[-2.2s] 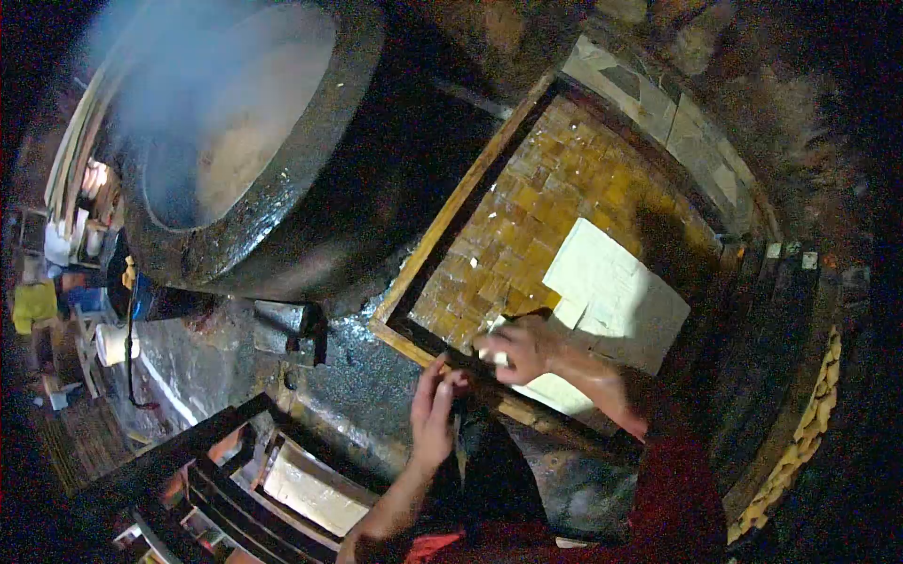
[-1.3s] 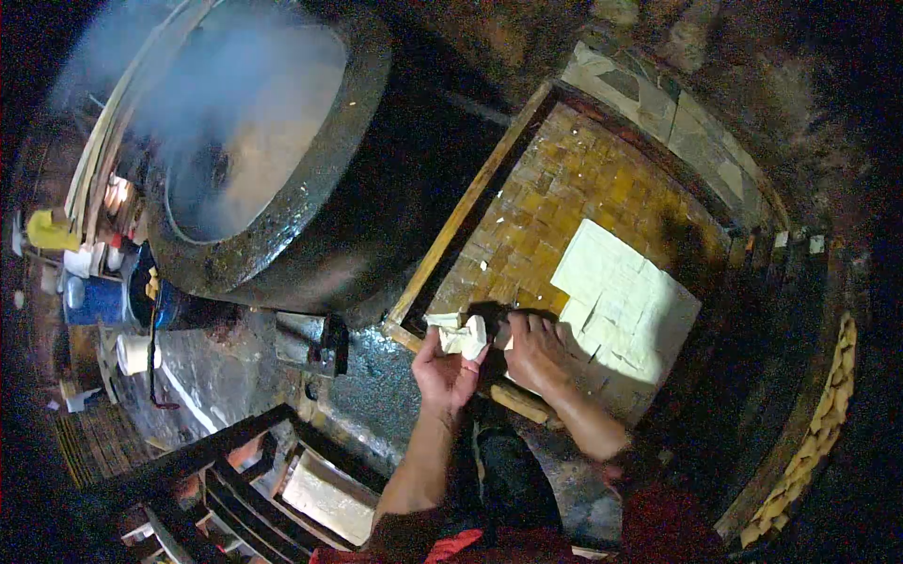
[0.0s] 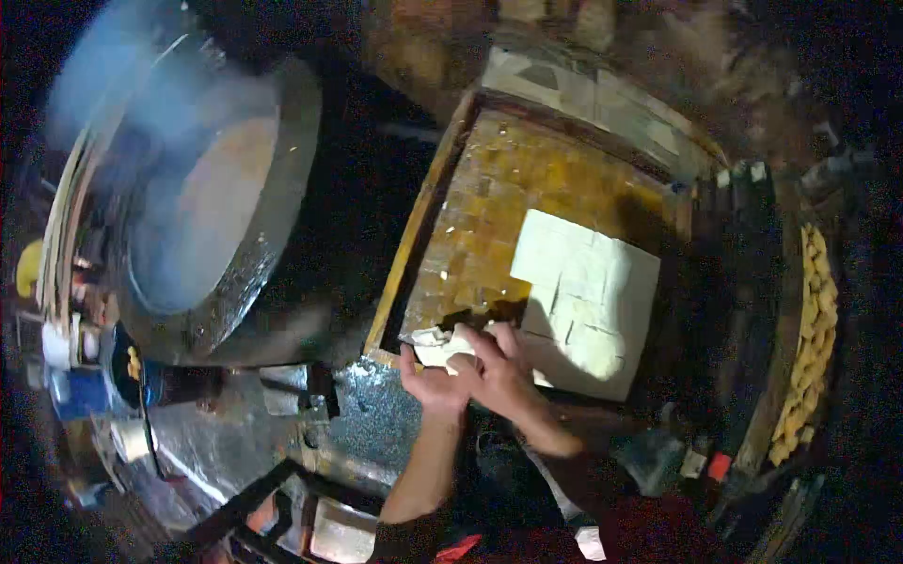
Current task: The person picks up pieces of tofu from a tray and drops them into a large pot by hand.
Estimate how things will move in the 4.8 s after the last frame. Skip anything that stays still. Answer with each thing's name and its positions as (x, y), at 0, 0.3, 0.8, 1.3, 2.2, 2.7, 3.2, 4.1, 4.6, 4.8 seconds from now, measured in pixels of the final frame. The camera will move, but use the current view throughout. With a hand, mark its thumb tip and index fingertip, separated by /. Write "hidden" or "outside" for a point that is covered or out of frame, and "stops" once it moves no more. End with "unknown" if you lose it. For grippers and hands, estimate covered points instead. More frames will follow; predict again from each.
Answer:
handful of white tofu pieces: (442, 348) (440, 356) (456, 336) (468, 327) (474, 345) (474, 293) (476, 324) (470, 341) (468, 328) (473, 332)
left hand: (398, 347)/(428, 324) (405, 339)/(433, 323) (421, 313)/(447, 310) (427, 296)/(465, 294) (432, 313)/(474, 309) (454, 293)/(486, 279) (430, 302)/(476, 287) (427, 318)/(472, 307) (451, 321)/(470, 310) (429, 315)/(477, 296)
right hand: (461, 360)/(466, 333) (491, 337)/(497, 306) (527, 225)/(539, 200) (525, 238)/(531, 220) (521, 262)/(517, 236) (481, 307)/(474, 275) (514, 288)/(521, 262) (514, 287)/(525, 270) (478, 321)/(489, 299) (523, 300)/(535, 267)

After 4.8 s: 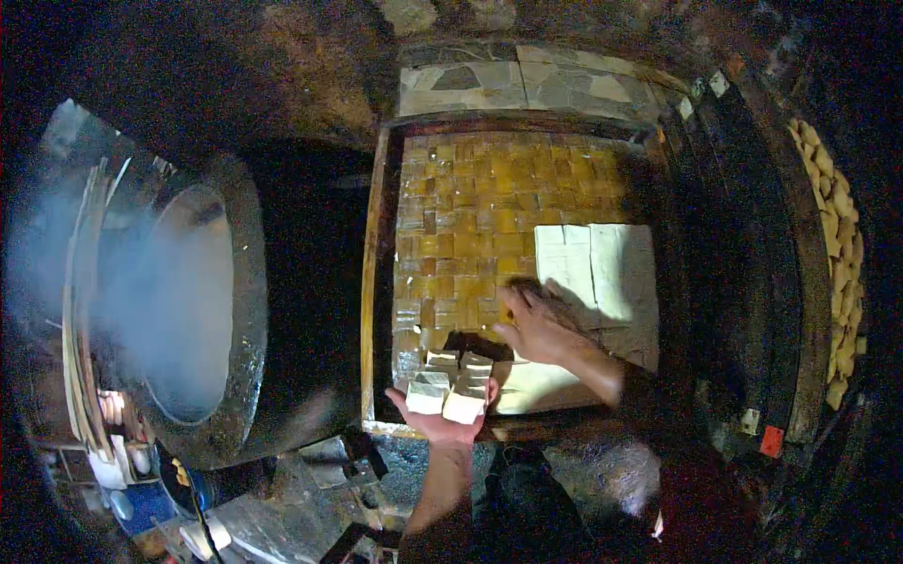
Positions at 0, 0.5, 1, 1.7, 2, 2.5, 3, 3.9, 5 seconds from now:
handful of white tofu pieces: (450, 388) (449, 388) (453, 393) (413, 384) (395, 393) (405, 404) (412, 402) (410, 395) hidden
left hand: (401, 384)/(443, 350) (384, 390)/(439, 351) (411, 382)/(449, 360) (362, 388)/(407, 349) (343, 398)/(383, 363) (354, 410)/(390, 374) (362, 408)/(395, 372) (360, 401)/(401, 363) (215, 331)/(220, 337)
right hand: (500, 334)/(501, 294) (532, 358)/(515, 338) (459, 402)/(451, 378) (498, 370)/(496, 342) (493, 415)/(477, 394) (512, 415)/(499, 406) (516, 413)/(502, 403) (510, 417)/(493, 419) (552, 352)/(557, 336)

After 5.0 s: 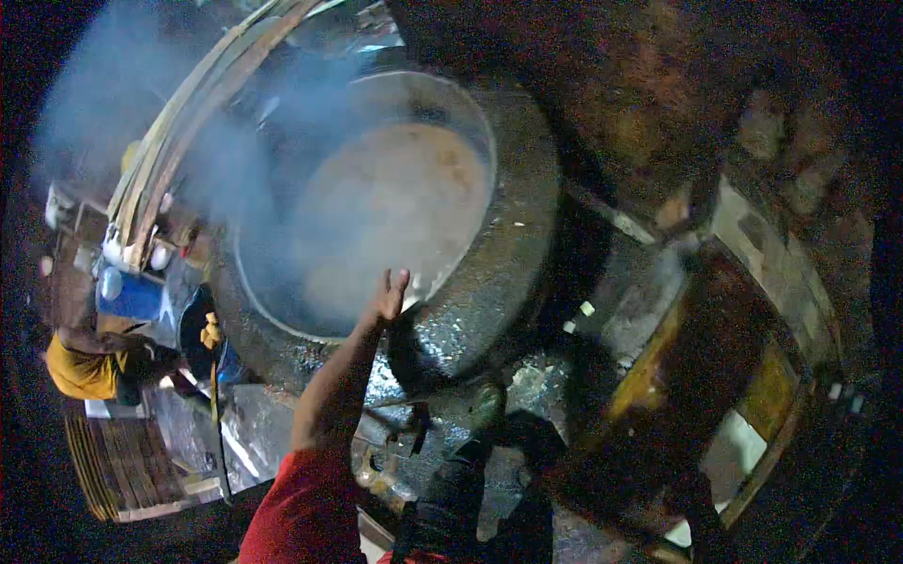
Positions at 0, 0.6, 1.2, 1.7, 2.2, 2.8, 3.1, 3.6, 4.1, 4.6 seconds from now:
handful of white tofu pieces: hidden (670, 517) (671, 511) (639, 502) (651, 512) (653, 515) (643, 497) (631, 496) (611, 479) (611, 496)
left hand: (404, 273)/(393, 273) (657, 510)/(680, 481) (639, 513)/(643, 497) (618, 508)/(615, 493) (634, 514)/(640, 504) (630, 495)/(646, 478) (620, 480)/(626, 464) (621, 477)/(626, 464) (577, 448)/(575, 447) (620, 479)/(637, 487)
right hand: (671, 488)/(677, 477) (668, 528)/(681, 517) (659, 511)/(673, 486) (643, 512)/(636, 493) (644, 509)/(645, 498) (673, 520)/(683, 507) (668, 517)/(669, 504) (620, 491)/(632, 486) (616, 484)/(635, 475) (594, 474)/(603, 467)

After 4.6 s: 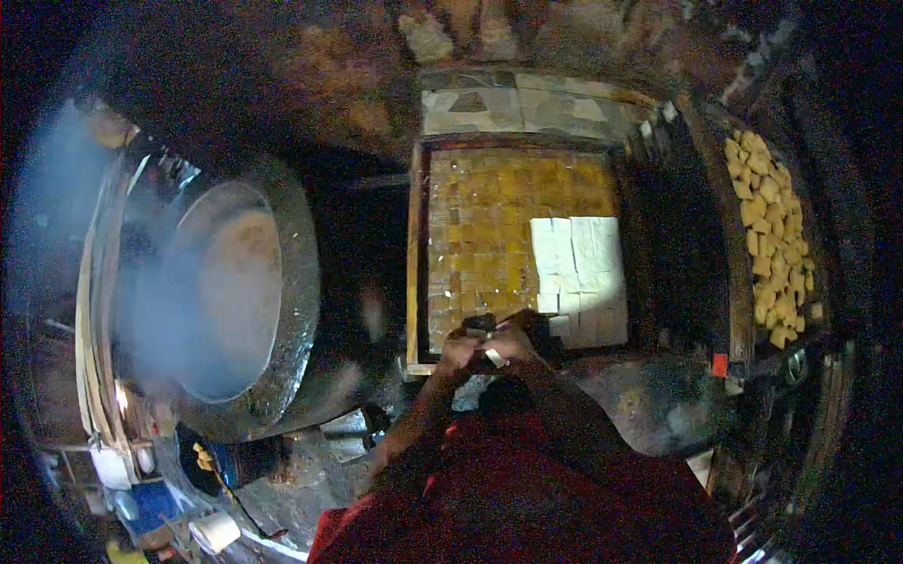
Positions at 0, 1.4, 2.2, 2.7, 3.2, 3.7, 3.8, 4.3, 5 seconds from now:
handful of white tofu pieces: (488, 347) (521, 323) (292, 293) hidden hidden hidden hidden hidden hidden
handful of white tofu pieces: hidden hidden hidden hidden hidden (616, 320) (614, 318) (608, 315) (593, 305)
left hand: (464, 326)/(486, 323) (490, 305)/(515, 304) (292, 299)/(298, 290) (273, 291)/(267, 289) (474, 285)/(469, 258) (497, 276)/(496, 246) stops
right hand: (487, 347)/(495, 339) (581, 302)/(598, 290) (622, 310)/(629, 309) (629, 316)/(640, 319) (623, 343)/(625, 346) (639, 324)/(650, 334) (637, 314)/(644, 329) (625, 310)/(630, 322) (604, 296)/(606, 304)

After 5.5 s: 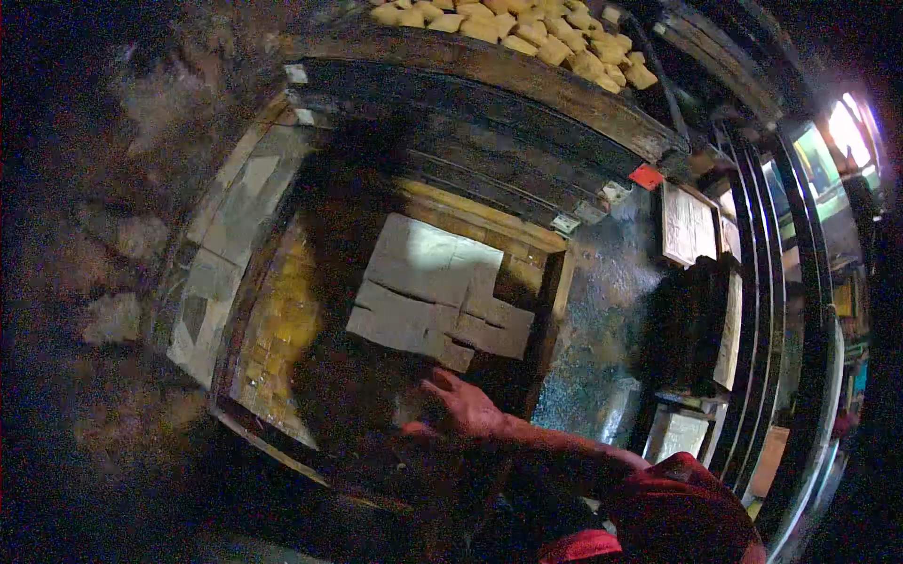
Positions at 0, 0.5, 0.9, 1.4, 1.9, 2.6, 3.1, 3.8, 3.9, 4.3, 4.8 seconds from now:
handful of white tofu pieces: (413, 407) (435, 444) (446, 445) (451, 431) (442, 417) (412, 430) (415, 397) (422, 405) (427, 411) (431, 416) (429, 423)
left hand: (402, 413)/(427, 396) (393, 443)/(418, 428) (401, 442)/(427, 431) (415, 421)/(445, 416) (406, 425)/(437, 410) (379, 454)/(402, 412) (374, 417)/(395, 377) (382, 417)/(404, 374) (385, 421)/(408, 381) (394, 426)/(412, 389) (390, 441)/(407, 401)
right hand: (434, 393)/(428, 365) (487, 326)/(499, 298) (501, 329)/(504, 304) (490, 375)/(488, 344) (474, 422)/(461, 381) (497, 415)/(502, 381) (405, 288)/(403, 265) (390, 224)/(380, 204) (393, 224)/(382, 205) (404, 232)/(391, 217) (373, 245)/(372, 215)

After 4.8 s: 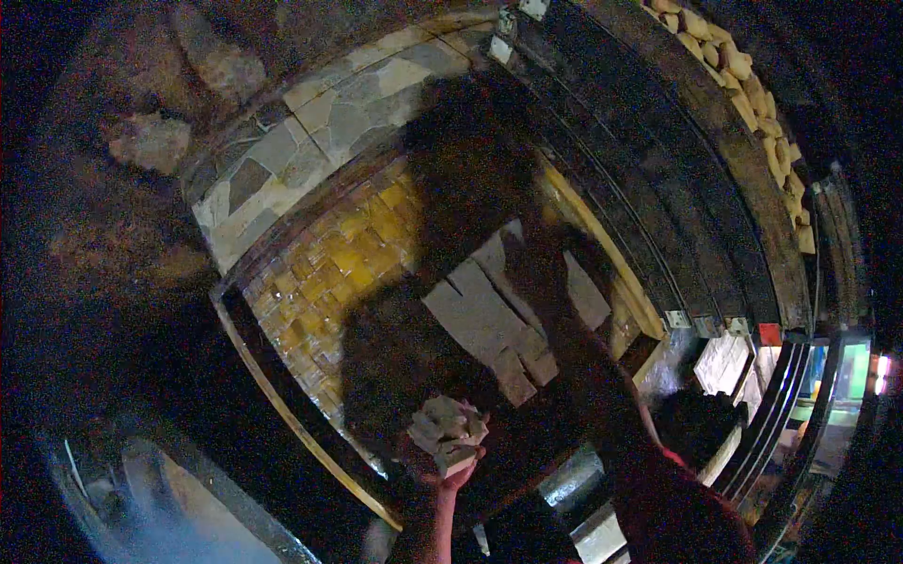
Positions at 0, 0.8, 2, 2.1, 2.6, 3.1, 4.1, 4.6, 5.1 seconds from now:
handful of white tofu pieces: (449, 433) (346, 500) hidden hidden hidden hidden hidden hidden hidden
handful of white tofu pieces: hidden hidden (372, 452) (379, 462) (393, 476) (395, 470) (458, 428) (481, 431) (480, 443)
left hand: (402, 434)/(444, 406) (301, 496)/(328, 470) (356, 472)/(379, 443) (353, 472)/(381, 442) (339, 465)/(379, 434) (339, 464)/(379, 443) (426, 438)/(464, 414) (455, 435)/(485, 409) (458, 442)/(480, 413)
right hand: (508, 232)/(525, 201) (470, 288)/(493, 261) (405, 422)/(400, 388) (435, 340)/(444, 305) (464, 269)/(478, 241) (415, 312)/(433, 280) (492, 446)/(491, 399) (554, 270)/(568, 245) (556, 271)/(566, 251)

